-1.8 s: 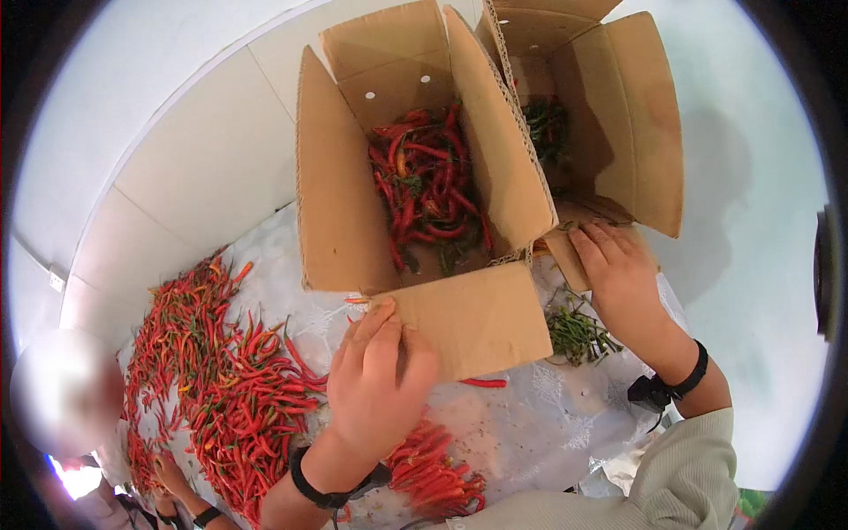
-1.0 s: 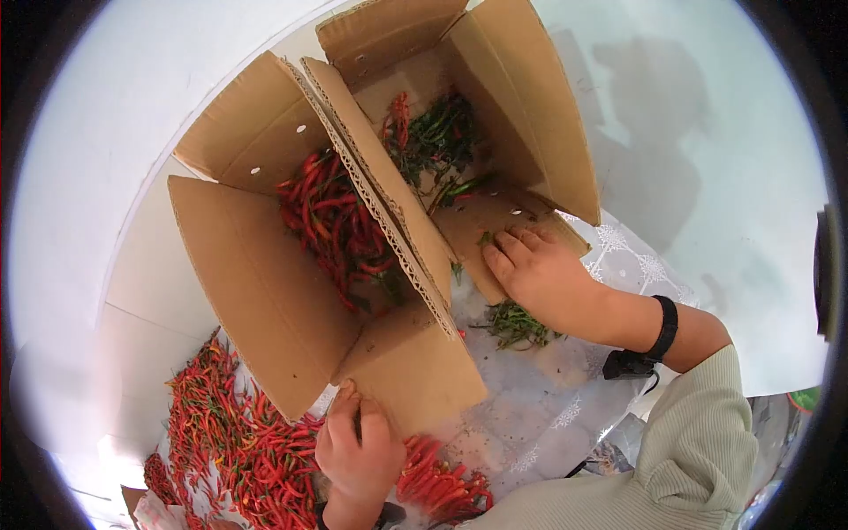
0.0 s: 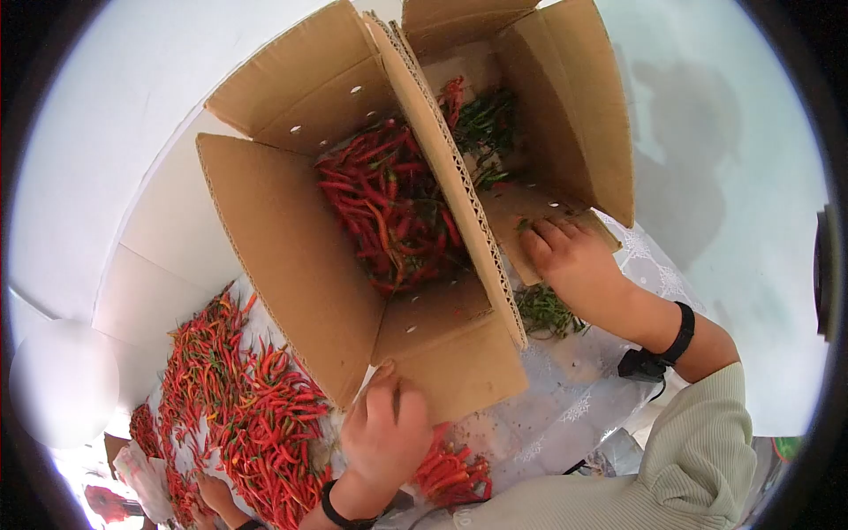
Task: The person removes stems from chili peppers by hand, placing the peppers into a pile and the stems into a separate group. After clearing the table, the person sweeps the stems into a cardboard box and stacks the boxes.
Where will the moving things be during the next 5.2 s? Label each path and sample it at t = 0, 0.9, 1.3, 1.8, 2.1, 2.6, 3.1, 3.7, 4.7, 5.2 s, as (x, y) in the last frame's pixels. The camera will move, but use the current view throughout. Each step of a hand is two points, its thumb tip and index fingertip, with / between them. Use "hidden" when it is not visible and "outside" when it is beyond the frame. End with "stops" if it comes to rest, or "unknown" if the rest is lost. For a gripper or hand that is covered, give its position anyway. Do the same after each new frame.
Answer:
cardboard box of red chilies: (371, 212) (369, 209) (365, 185) (360, 171) (343, 170) (337, 180) (316, 303) hidden hidden hidden
cardboard box of green stems: (517, 132) (507, 130) (496, 122) (486, 113) (482, 102) (490, 64) (678, 233) (522, 497) (306, 494) (308, 499)
bunch of green chili scraps with red string: (474, 117) (474, 117) (474, 117) (474, 117) (474, 117) (531, 149) (667, 264) (527, 494) (281, 481) (295, 490)
left hand: (408, 402)/(405, 388) (374, 370)/(373, 360) (326, 281)/(322, 257) (342, 266)/(340, 241) (350, 274)/(346, 251) (360, 270)/(344, 245) (478, 504)/(369, 362) outside outside/(422, 510) outside/(403, 516)
right hand: (547, 262)/(535, 237) (543, 260)/(522, 223) (517, 273)/(505, 198) (529, 236)/(503, 193) (515, 196)/(496, 168) (516, 112)/(501, 87) (670, 392)/(673, 379) outside outside outside

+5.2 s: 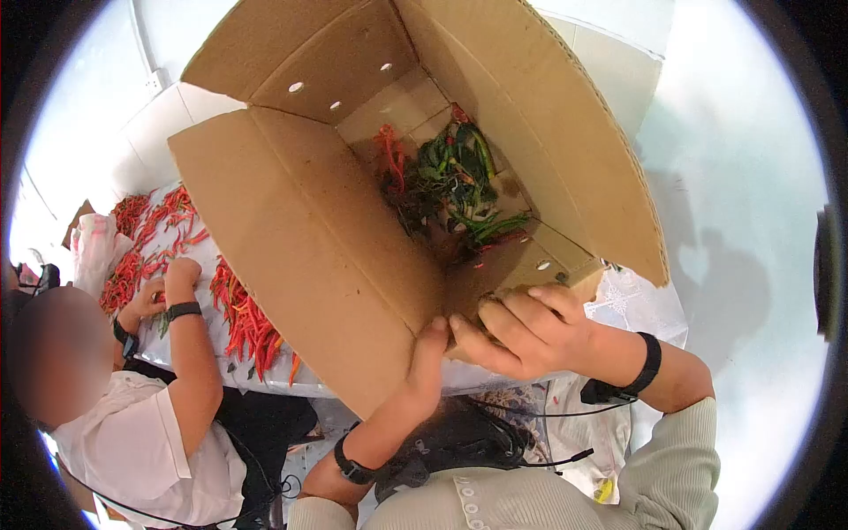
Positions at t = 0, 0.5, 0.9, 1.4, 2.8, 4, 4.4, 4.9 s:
cardboard box of green stems: (424, 185) (401, 160) (462, 169) (489, 173) (451, 177) (450, 190) (449, 193) (469, 191)
bunch of green chili scraps with red string: (431, 166) (388, 134) (443, 153) (479, 203) (439, 223) (436, 134) (448, 202) (452, 194)
left hand: (430, 320)/(435, 306) (414, 294)/(395, 277) (456, 297)/(431, 279) (488, 301)/(466, 285) (448, 293)/(458, 287) (460, 311)/(443, 300) (463, 313)/(442, 298) (468, 307)/(444, 290)
right hand: (480, 333)/(461, 327) (476, 301)/(472, 233) (494, 268)/(482, 232) (502, 230)/(499, 210) (455, 246)/(435, 207) (442, 132)/(428, 115) (453, 170)/(451, 154) (472, 228)/(451, 212)

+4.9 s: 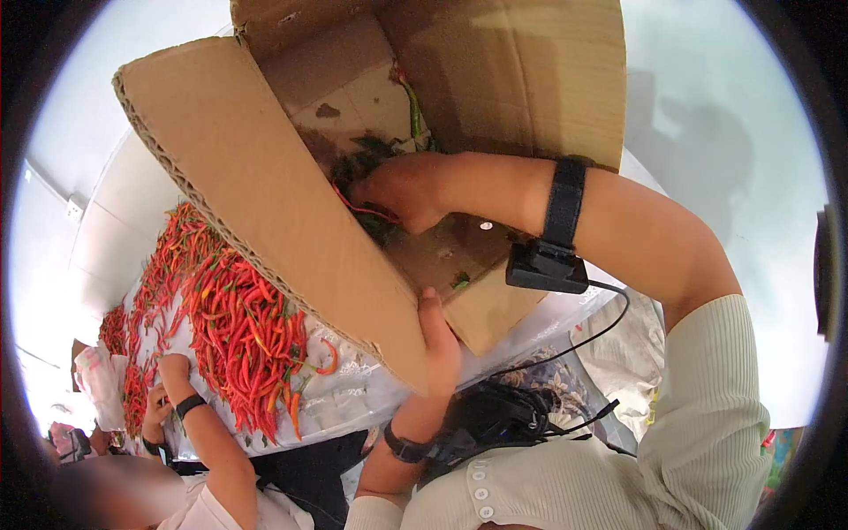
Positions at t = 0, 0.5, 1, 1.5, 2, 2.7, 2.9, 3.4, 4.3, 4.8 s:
cardboard box of green stems: (384, 172) (480, 149) (625, 144) (599, 141) (596, 141) (590, 154) (589, 151) (553, 99) outside outside
bunch of green chili scraps with red string: (364, 185) (450, 168) (497, 184) (549, 205) (601, 229) (600, 111) (598, 108) (553, 161) hidden hidden
left hand: (432, 297)/(403, 286) (489, 292)/(452, 271) (606, 287)/(543, 224) (597, 280)/(539, 229) (573, 249)/(559, 234) (560, 252)/(551, 242) (561, 250)/(551, 240) (548, 204)/(566, 224) (218, 147)/(226, 119) (220, 221)/(216, 196)
right hand: (397, 216)/(369, 207) (467, 221)/(444, 201) (546, 263)/(528, 232) (555, 262)/(539, 239) (562, 230)/(550, 217) (607, 118)/(568, 102) (608, 109)/(568, 93) (636, 263)/(615, 167) unknown

